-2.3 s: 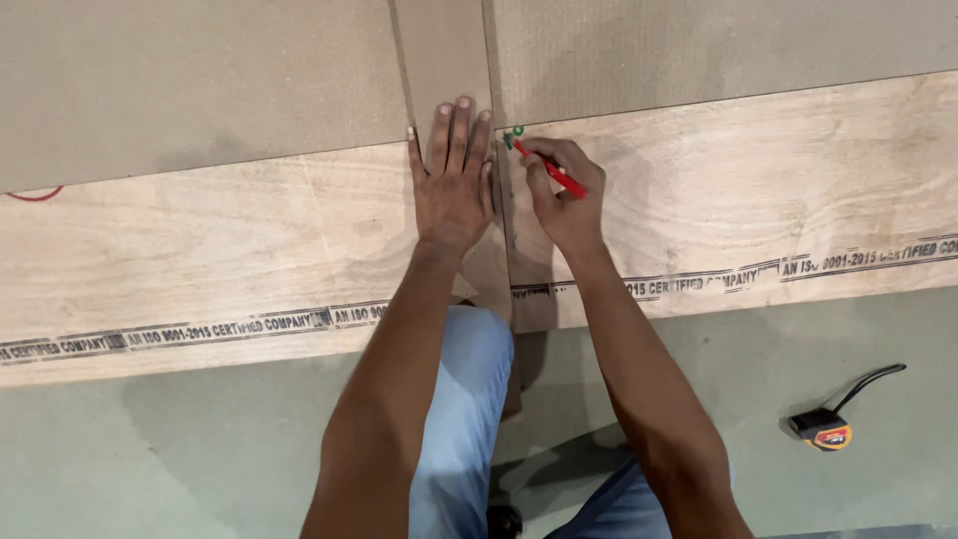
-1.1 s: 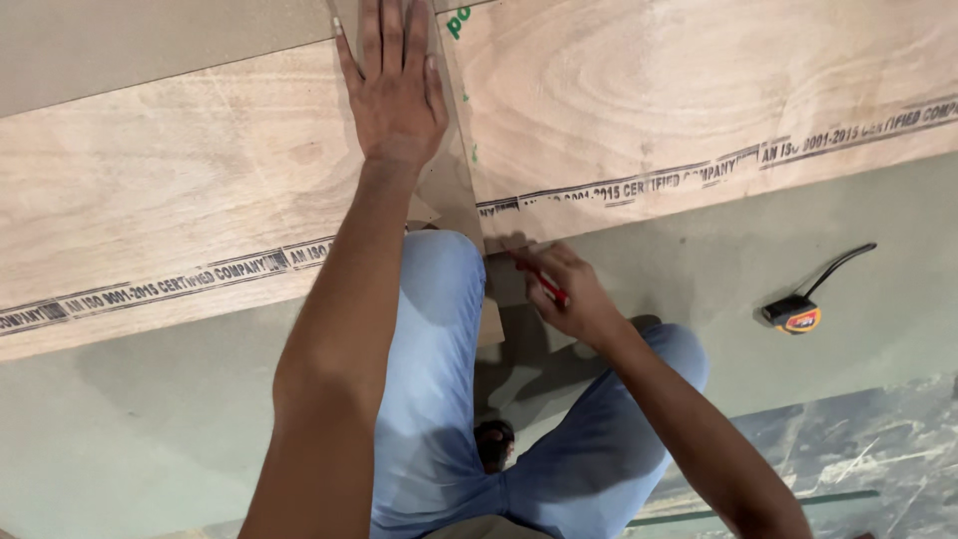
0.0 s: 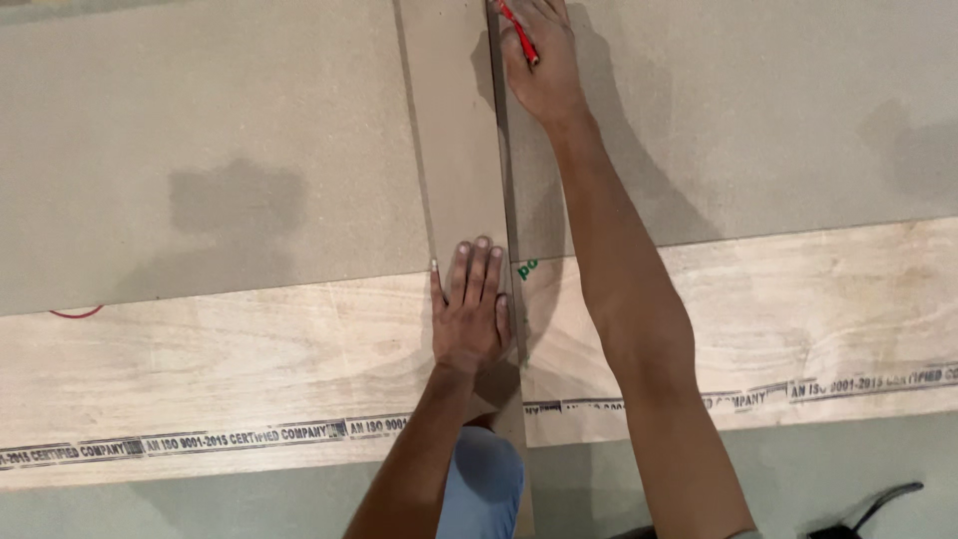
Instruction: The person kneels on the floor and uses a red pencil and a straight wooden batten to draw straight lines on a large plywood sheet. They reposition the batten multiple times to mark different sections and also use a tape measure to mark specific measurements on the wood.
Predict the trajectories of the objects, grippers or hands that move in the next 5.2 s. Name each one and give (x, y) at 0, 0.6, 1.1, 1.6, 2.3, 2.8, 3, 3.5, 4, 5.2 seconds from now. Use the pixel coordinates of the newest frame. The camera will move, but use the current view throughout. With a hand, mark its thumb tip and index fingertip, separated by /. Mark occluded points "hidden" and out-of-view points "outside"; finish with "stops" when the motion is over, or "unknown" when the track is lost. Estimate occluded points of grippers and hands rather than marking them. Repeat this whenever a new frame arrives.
red pencil: (518, 30) (533, 156) (569, 499) (547, 224) (543, 65) (561, 517) (593, 522) (537, 461) (542, 472) (548, 469)
long flat wooden batten: (467, 210) (473, 231) (484, 314) (469, 254) (468, 227) (486, 325) (486, 329) (488, 320) (489, 326) (496, 352)
left hand: (502, 299)/(495, 250) (501, 299)/(495, 248) (501, 291)/(494, 242) (501, 296)/(493, 245) (503, 298)/(494, 247) (500, 291)/(489, 246) (506, 299)/(497, 252) (465, 397)/(450, 364) (468, 405)/(460, 367) (472, 395)/(460, 354)
right hand: (517, 32)/outside (534, 162)/(514, 136) (561, 500)/(543, 474) (541, 226)/(528, 221) (520, 53)/(526, 64) (554, 507)/(549, 490) (576, 520)/(568, 502) (533, 462)/(535, 448) (536, 477)/(543, 458) (538, 467)/(541, 451)

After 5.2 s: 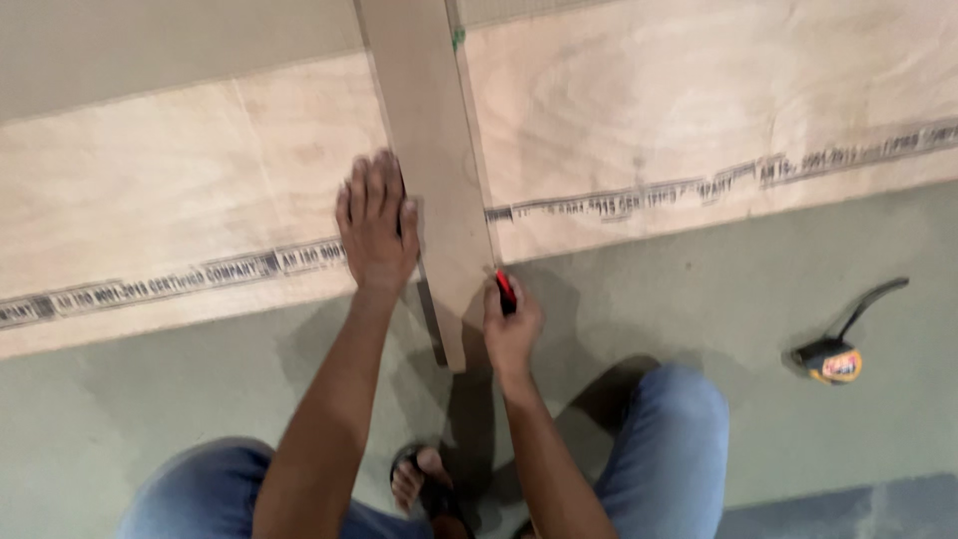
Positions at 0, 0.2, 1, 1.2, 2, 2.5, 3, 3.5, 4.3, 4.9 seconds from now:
red pencil: (503, 286) (502, 286) (501, 287) (500, 287) (501, 286) (630, 272) (564, 128) outside outside outside
long flat wooden batten: (431, 150) (443, 188) (443, 196) (442, 197) (444, 209) (438, 158) (411, 50) (422, 36) (421, 49) outside
left hand: (408, 198)/(392, 156) (408, 197)/(394, 160) (404, 199)/(392, 161) (405, 198)/(393, 160) (405, 203)/(392, 164) (453, 82)/(433, 34) (447, 70)/(434, 14) outside outside outside
right hand: (491, 283)/(494, 269) (490, 288)/(494, 274) (490, 290)/(493, 270) (489, 290)/(494, 270) (490, 289)/(494, 276) (636, 263)/(628, 254) (580, 130)/(564, 110) outside outside outside

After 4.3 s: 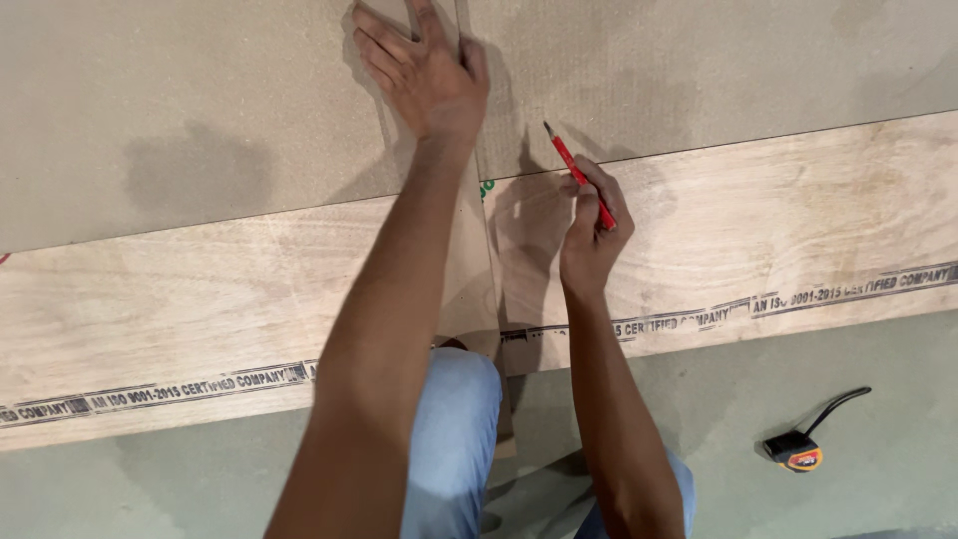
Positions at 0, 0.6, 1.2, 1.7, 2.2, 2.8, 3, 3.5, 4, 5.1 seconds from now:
red pencil: (579, 177) outside (482, 8) (521, 369) (533, 361) (500, 135) (489, 89) outside (520, 265) (546, 232)
long flat wooden batten: (448, 187) (422, 118) (430, 141) (448, 244) (446, 236) (434, 186) (430, 165) (423, 116) (447, 224) (430, 208)
left hand: (461, 45)/outside (442, 47)/outside (446, 45)/outside (464, 170)/(451, 127) (466, 181)/(457, 131) (464, 189)/(455, 131) (466, 187)/(457, 128) (467, 189)/(456, 135) (469, 180)/(459, 129) (472, 206)/(425, 138)
right hand: (591, 188)/(579, 160) outside (485, 19)/outside (521, 381)/(512, 347) (525, 368)/(522, 359) (496, 136)/(496, 115) (488, 98)/(483, 62) outside (518, 263)/(502, 240) (525, 252)/(541, 214)

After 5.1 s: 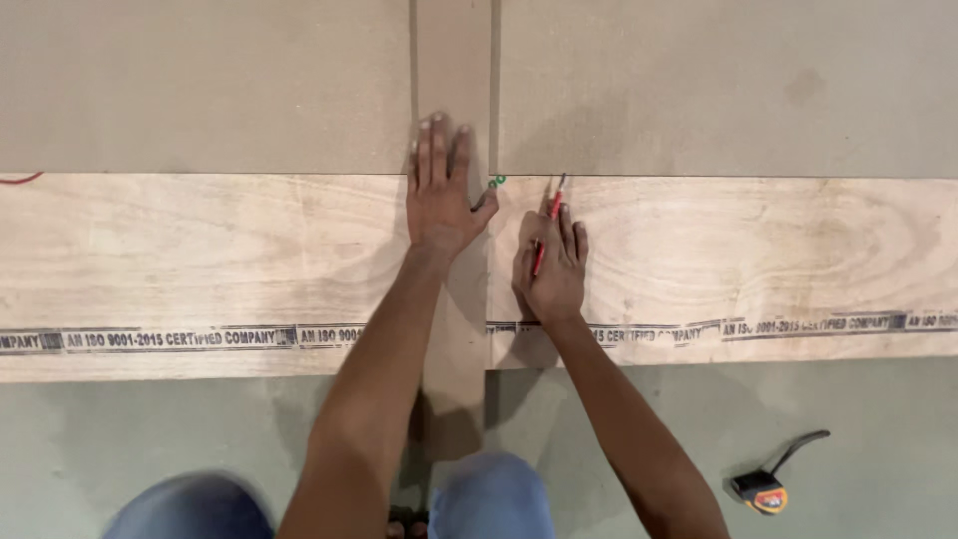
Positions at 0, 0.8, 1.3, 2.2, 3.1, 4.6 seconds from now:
red pencil: (549, 225) (173, 207) (94, 223) outside outside outside
long flat wooden batten: (452, 187) (63, 194) outside outside outside outside
left hand: (488, 191)/(459, 124) (148, 302)/(75, 262) outside outside outside outside
right hand: (529, 242)/(548, 208) (178, 239)/(157, 205) (71, 241)/(91, 202) outside outside outside

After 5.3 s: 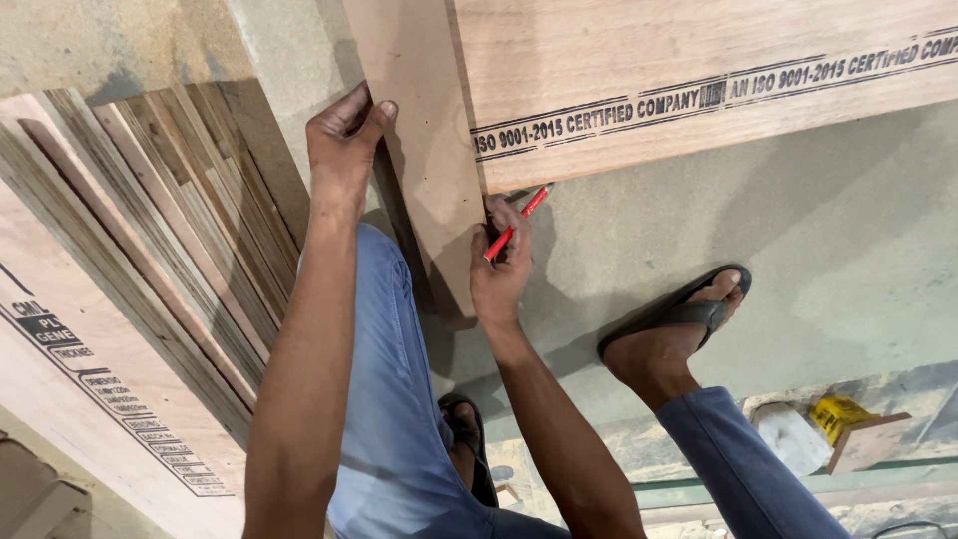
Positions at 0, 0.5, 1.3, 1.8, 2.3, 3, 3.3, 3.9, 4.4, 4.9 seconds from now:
red pencil: (518, 223) (635, 128) (582, 28) outside outside (513, 175) (531, 126) outside outside (497, 150)
long flat wooden batten: (425, 120) (416, 71) outside outside outside (403, 7) outside outside outside outside
left hand: (394, 104)/(376, 77) (434, 78)/outside (439, 78)/outside (421, 18)/outside outside outside outside outside outside outside
right hand: (480, 232)/(501, 202) (596, 143)/(602, 113) (578, 35)/outside outside outside (525, 190)/(505, 164) (552, 173)/(529, 130) outside outside (518, 182)/(501, 149)

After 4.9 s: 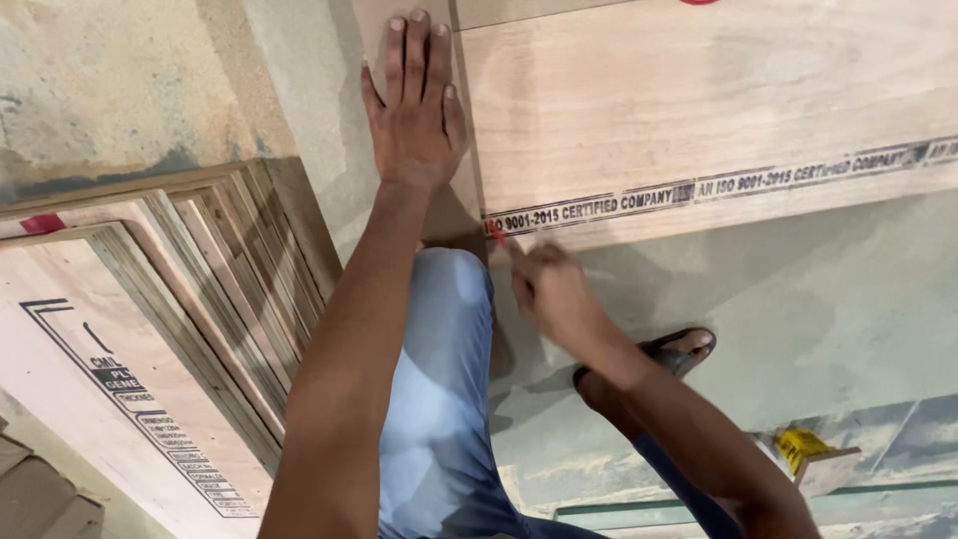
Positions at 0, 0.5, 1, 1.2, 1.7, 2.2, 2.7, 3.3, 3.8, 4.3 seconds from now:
red pencil: (503, 244) (518, 81) outside outside (501, 216) (662, 203) (820, 209) (649, 199) (539, 261) (497, 295)
long flat wooden batten: (422, 120) (413, 95) outside outside (417, 104) (414, 197) (414, 197) (421, 134) (405, 76) (416, 110)
left hand: (445, 85)/(438, 22) (445, 88)/(437, 22) (446, 101)/(436, 34) (450, 100)/(439, 33) (452, 93)/(440, 29) (520, 202)/(541, 142) (500, 313)/(531, 243) (444, 162)/(432, 78) (454, 181)/(431, 78) (410, 179)/(399, 158)
right hand: (519, 271)/(506, 243) (533, 128)/(527, 92) outside outside (515, 237)/(502, 214) (670, 239)/(657, 209) (813, 257)/(799, 241) (661, 235)/(658, 211) (525, 262)/(523, 260) (487, 297)/(490, 284)

